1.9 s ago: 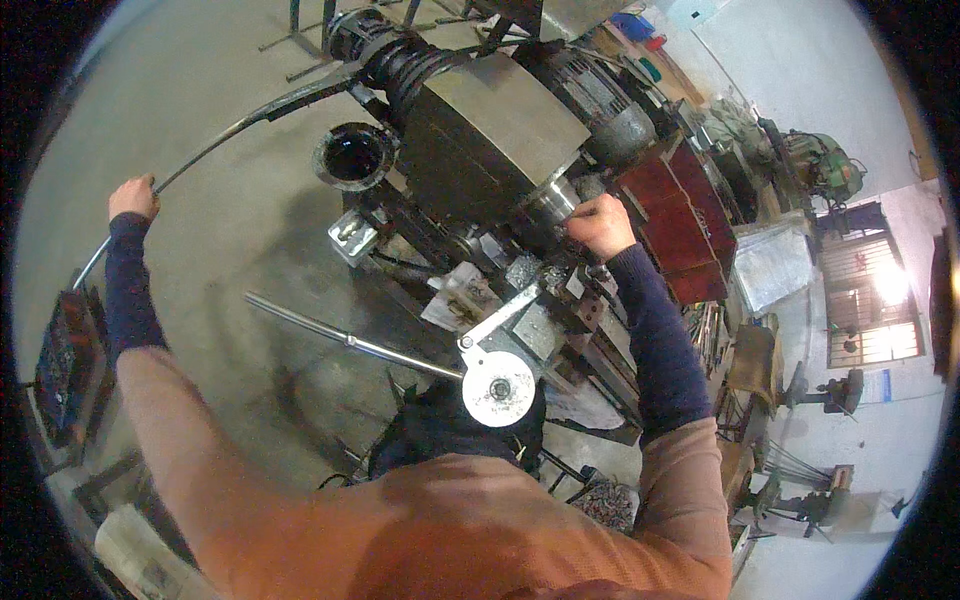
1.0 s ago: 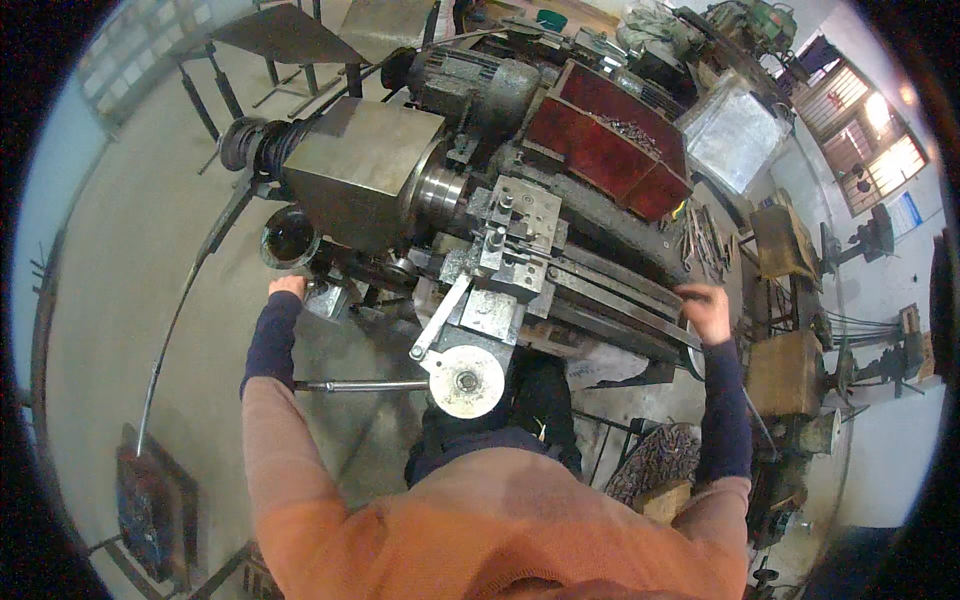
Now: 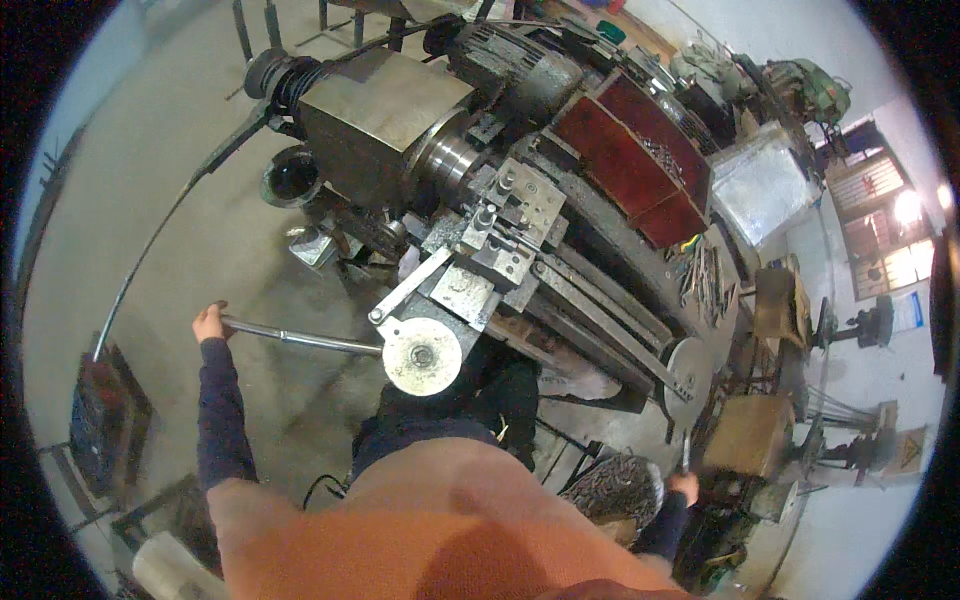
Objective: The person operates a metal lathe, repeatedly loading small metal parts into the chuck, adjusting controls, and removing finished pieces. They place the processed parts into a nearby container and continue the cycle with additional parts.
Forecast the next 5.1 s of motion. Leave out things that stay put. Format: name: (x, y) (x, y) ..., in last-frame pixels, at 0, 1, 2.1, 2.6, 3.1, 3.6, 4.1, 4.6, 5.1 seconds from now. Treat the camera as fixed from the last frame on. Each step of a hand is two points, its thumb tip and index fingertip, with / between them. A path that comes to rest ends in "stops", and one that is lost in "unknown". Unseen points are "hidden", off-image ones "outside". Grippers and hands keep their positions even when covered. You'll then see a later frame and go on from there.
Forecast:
long curved steel clamping lever: (180, 198) (180, 198) (180, 198) (180, 198) (180, 198) (180, 198) (156, 223) (206, 247) (228, 253)
steel feed lever with bright disc: (297, 337) (301, 333) (347, 283) (349, 272) (330, 265) stops
steel feed lever with large grey disc: (686, 457) (676, 455) (686, 450) (705, 458) (708, 471) stops
left hand: (214, 304)/(221, 302) (228, 295)/(230, 297) (293, 204)/(295, 212) (305, 199)/(299, 202) (306, 241)/(296, 246) (300, 250)/(293, 240) (146, 229)/(138, 226) (210, 277)/(189, 283) (501, 351)/(519, 331)
right hand: (675, 477)/(685, 477) (664, 473)/(673, 473) (677, 461)/(685, 466) (695, 453)/(708, 452) (642, 473)/(649, 465) (680, 384)/(689, 366) (463, 192)/(467, 180) (475, 194)/(481, 179) (550, 420)/(528, 367)

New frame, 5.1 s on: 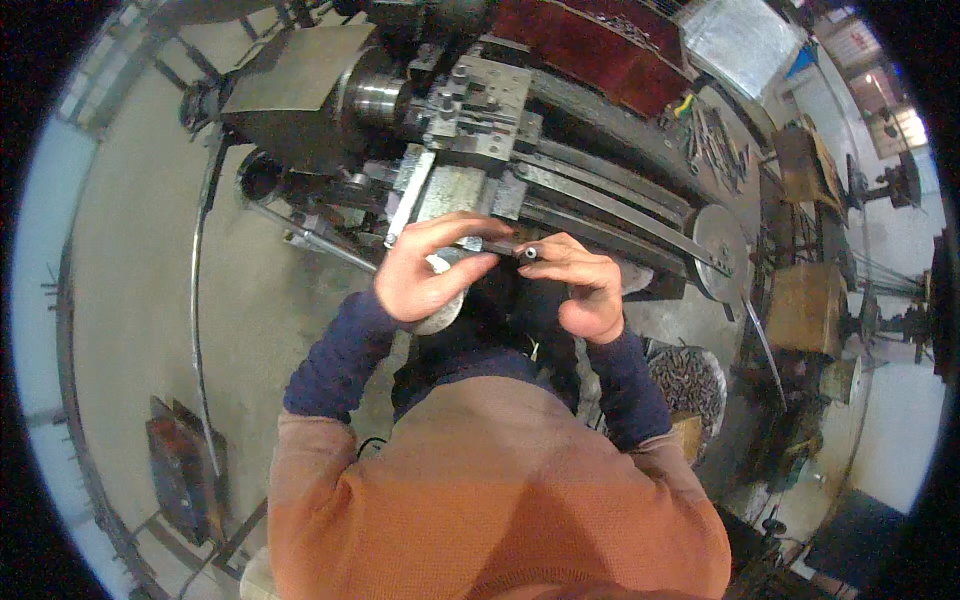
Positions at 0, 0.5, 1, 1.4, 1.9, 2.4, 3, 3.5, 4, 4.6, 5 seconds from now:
long curved steel clamping lever: (197, 270) (197, 270) (197, 270) (197, 270) (197, 270) (197, 270) (164, 263) (181, 289) (149, 248) (162, 229) (162, 229)
small hollow cylindrical metal part: (531, 253) (540, 256) (540, 245) (540, 243) (538, 243) (524, 238) (427, 111) (423, 111) (431, 111) hidden hidden
left hand: (487, 259)/(500, 232) (529, 264)/(541, 247) (526, 254)/(537, 240) (526, 251)/(532, 240) (519, 242)/(526, 238) (514, 235)/(527, 242) (216, 242)/(206, 232) (211, 306)/(197, 310) (148, 289)/(146, 278) (286, 238)/(282, 232) (282, 227)/(277, 224)
right hand: (561, 321)/(527, 269) (565, 317)/(541, 273) (556, 303)/(540, 258) (553, 302)/(539, 261) (549, 303)/(538, 255) (537, 286)/(522, 248) (444, 122)/(436, 108) (437, 118)/(429, 107) (441, 119)/(435, 108) (685, 255)/(687, 227) (761, 358)/(770, 358)

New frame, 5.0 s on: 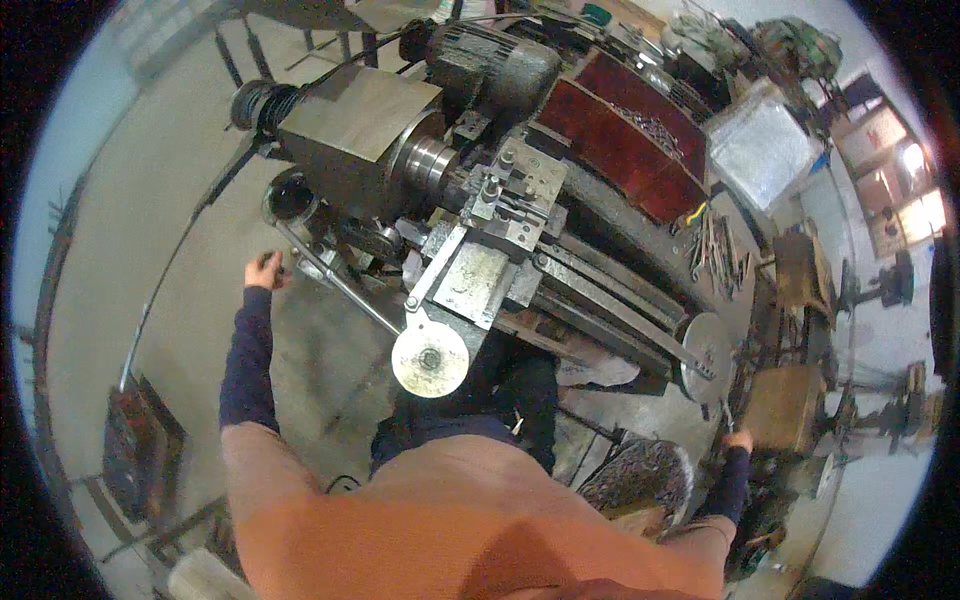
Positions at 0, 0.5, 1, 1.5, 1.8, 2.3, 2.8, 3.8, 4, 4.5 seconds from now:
steel feed lever with bright disc: (336, 279) (340, 299) (335, 296) (339, 297) (325, 284) stops
steel feed lever with large grey disc: (730, 424) (702, 427) (692, 430) (732, 417) (732, 435) stops
left hand: (283, 260)/(278, 255) (294, 237)/(287, 240) (292, 236)/(286, 238) (297, 231)/(288, 231) (271, 257)/(259, 253) (315, 265)/(303, 265) (225, 251)/(219, 237) (260, 276)/(243, 258) (358, 265)/(352, 249) (344, 247)/(338, 238)
right hand: (727, 437)/(736, 437) (692, 448)/(700, 449) (682, 450)/(690, 457) (723, 415)/(734, 415) (675, 437)/(695, 428) (673, 409)/(683, 395) (525, 213)/(521, 181) (628, 202)/(642, 160) (654, 361)/(667, 338) (605, 520)/(613, 522)

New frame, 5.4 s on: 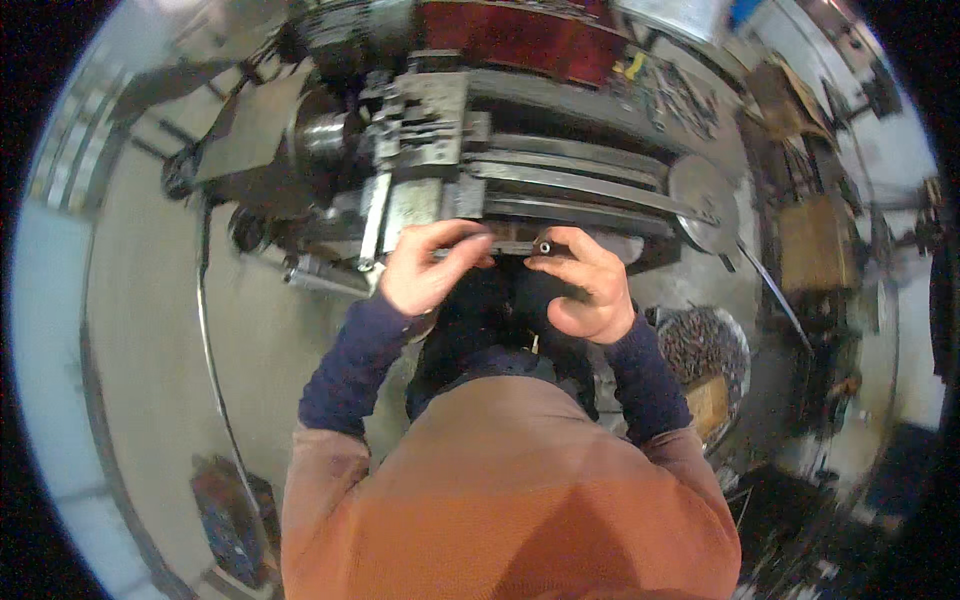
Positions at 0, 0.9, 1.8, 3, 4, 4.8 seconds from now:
long curved steel clamping lever: (202, 307) (202, 307) (202, 307) (202, 307) (183, 320) (165, 325)
small hollow cylindrical metal part: (546, 247) (495, 243) (479, 249) (466, 255) (371, 135) (378, 132)
left hand: (478, 242)/(480, 239) (466, 230)/(490, 256) (462, 245)/(489, 250) (467, 255)/(480, 259) (198, 323)/(189, 316) (166, 359)/(163, 355)
right hand: (558, 305)/(543, 264) (531, 287)/(496, 258) (510, 297)/(483, 262) (505, 301)/(476, 265) (388, 145)/(378, 132) (385, 143)/(377, 133)

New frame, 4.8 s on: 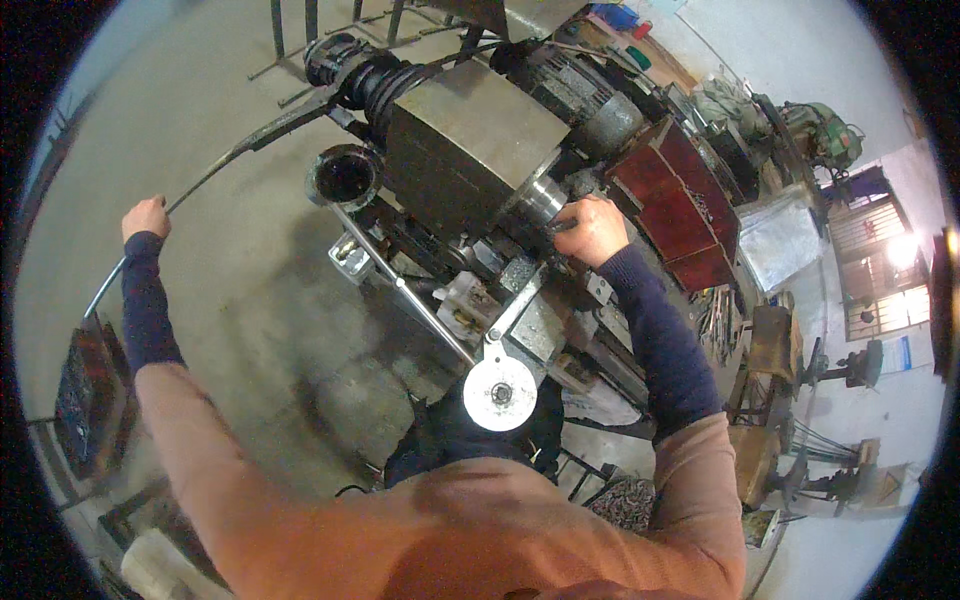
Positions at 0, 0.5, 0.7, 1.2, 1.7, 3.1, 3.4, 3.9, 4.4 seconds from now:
long curved steel clamping lever: (192, 190) (225, 186) (225, 186) (225, 186) (225, 186) (225, 186) (225, 186) (225, 186) (203, 219)
steel feed lever with bright disc: (402, 285) (402, 285) (402, 285) (402, 285) (410, 305) (399, 286) stops
steel feed lever with large grey disc: (733, 496) (733, 496) (733, 496) (703, 482) (675, 490) (714, 492) stops
left hand: (158, 220)/(157, 213) (318, 244)/(306, 237) (330, 249)/(322, 245) (320, 221)/(312, 221) (354, 218)/(346, 219) (324, 251)/(316, 236) (349, 248)/(340, 236) (335, 250)/(327, 244) (188, 238)/(171, 241)
right hand: (561, 240)/(557, 224) (629, 296)/(633, 265) (683, 386)/(690, 365) (694, 485)/(702, 482) (662, 504)/(667, 510) (658, 490)/(668, 485) (651, 488)/(654, 483) (692, 392)/(699, 373) (546, 231)/(547, 219)

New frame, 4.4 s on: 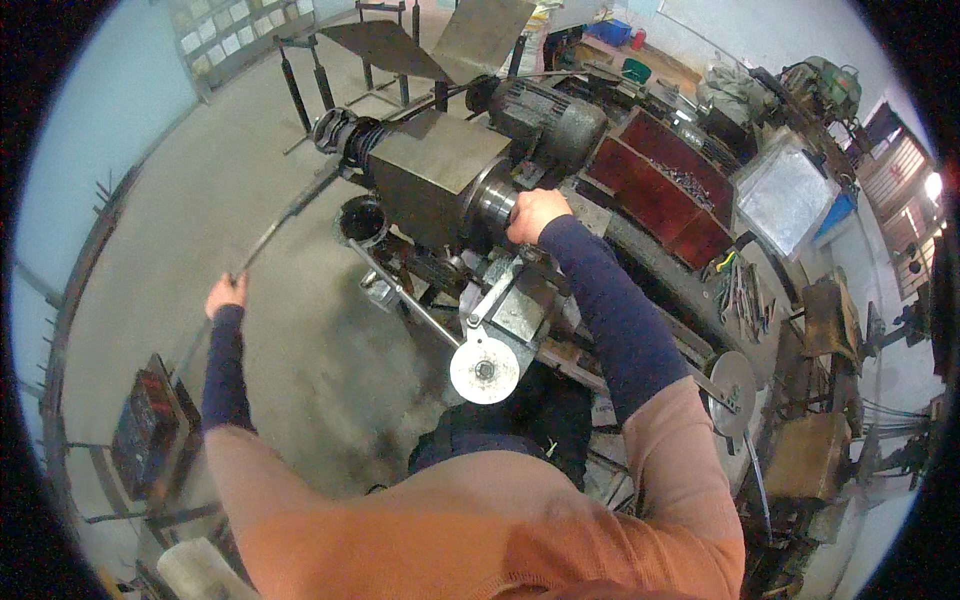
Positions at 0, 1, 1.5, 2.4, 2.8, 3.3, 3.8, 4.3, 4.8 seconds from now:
long curved steel clamping lever: (249, 258) (295, 266) (295, 266) (295, 266) (295, 266) (277, 283) (242, 237) (266, 232) (266, 232)
steel feed lever with large grey disc: (761, 483) (761, 483) (761, 483) (761, 483) (761, 483) (761, 483) (761, 483) (761, 483) (753, 462)
small hollow cylindrical metal part: hidden (555, 313) (551, 305) (512, 302) (524, 221) (521, 224) (521, 226) hidden hidden
left hand: (239, 276)/(226, 280) (545, 305)/(557, 322) (535, 301)/(544, 320) (505, 309)/(503, 311) (324, 270)/(330, 254) (267, 313)/(259, 305) (226, 258)/(225, 247) (357, 285)/(355, 280) (350, 240)/(345, 236)
right hand: (518, 230)/(520, 221) (570, 358)/(558, 324) (563, 351)/(551, 315) (549, 310)/(523, 308) (535, 234)/(533, 224) (530, 237)/(520, 221) (532, 238)/(527, 227) (675, 355)/(680, 331) (741, 465)/(753, 454)

